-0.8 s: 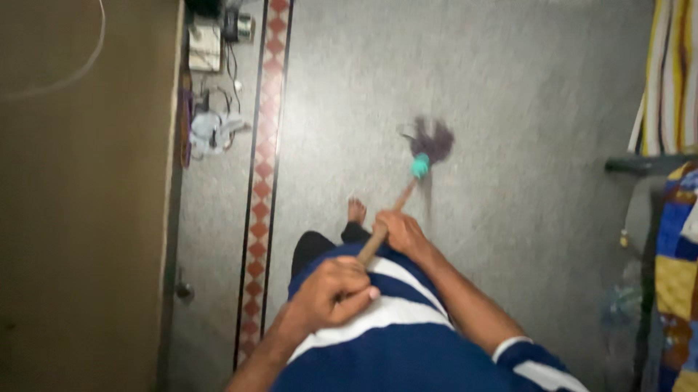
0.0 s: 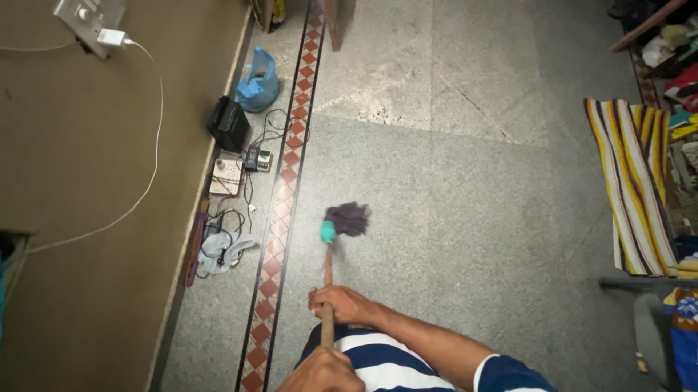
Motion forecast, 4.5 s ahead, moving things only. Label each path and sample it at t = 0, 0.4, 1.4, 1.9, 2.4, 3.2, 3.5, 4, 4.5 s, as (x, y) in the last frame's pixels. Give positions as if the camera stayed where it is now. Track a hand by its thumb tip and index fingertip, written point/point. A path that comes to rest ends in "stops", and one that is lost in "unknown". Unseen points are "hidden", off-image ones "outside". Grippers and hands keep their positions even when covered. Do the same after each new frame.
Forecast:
wooden-handled mop with teal cap and dark strings: (328, 267) (316, 245) (379, 179) (377, 148) (434, 130) (351, 58) (388, 29) (457, 37) outside
left hand: outside (351, 375)/(329, 369) (392, 237)/(365, 242) (454, 213)/(433, 215) (429, 152)/(407, 156) (432, 69)/(411, 80) (456, 29)/(435, 36) (461, 18)/(437, 24) outside
right hand: (313, 313)/(317, 311) (312, 293)/(319, 290) (350, 216)/(358, 218) (365, 202)/(375, 199) (398, 173)/(408, 176) (345, 115)/(353, 116) (375, 87)/(382, 89) (423, 90)/(431, 93) (379, 41)/(387, 44)

